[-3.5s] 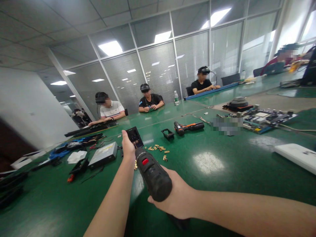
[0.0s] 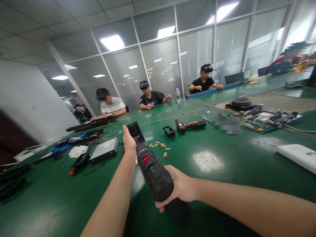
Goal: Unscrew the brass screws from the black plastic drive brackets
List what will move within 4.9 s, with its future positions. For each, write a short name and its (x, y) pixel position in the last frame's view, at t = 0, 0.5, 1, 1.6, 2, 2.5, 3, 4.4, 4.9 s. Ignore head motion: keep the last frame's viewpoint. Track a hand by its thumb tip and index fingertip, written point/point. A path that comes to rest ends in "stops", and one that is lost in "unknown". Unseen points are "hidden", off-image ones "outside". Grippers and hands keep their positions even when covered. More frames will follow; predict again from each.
right hand: (160, 222)/(153, 191) (162, 225)/(153, 192) (162, 227)/(150, 192) (161, 227)/(149, 191) (162, 228)/(150, 192) (162, 228)/(150, 192) (160, 225)/(150, 190) stops

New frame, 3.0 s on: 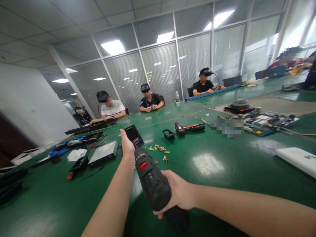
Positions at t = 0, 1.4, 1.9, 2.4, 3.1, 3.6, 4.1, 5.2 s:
right hand: (159, 232)/(149, 196) (159, 233)/(149, 197) (159, 233)/(149, 196) (159, 233)/(149, 196) (159, 233)/(148, 196) outside/(149, 197) stops

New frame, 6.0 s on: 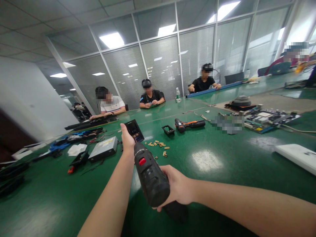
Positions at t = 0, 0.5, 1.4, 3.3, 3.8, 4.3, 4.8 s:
black cordless drill with red switch: (150, 176) (150, 175) (150, 175) (151, 174) (150, 173) (161, 163) (170, 152)
black plastic drive bracket: (134, 131) (134, 131) (135, 132) (135, 132) (135, 132) (133, 139) (129, 140)
left hand: (120, 123)/(130, 122) (120, 123)/(130, 122) (120, 124)/(131, 124) (123, 124)/(133, 124) (122, 124)/(133, 124) (122, 133)/(130, 135) (131, 136)/(128, 137)
right hand: (157, 226)/(148, 190) (157, 223)/(147, 189) (155, 222)/(148, 190) (156, 219)/(148, 190) (154, 218)/(147, 189) (157, 190)/(155, 177) (164, 171)/(160, 158)

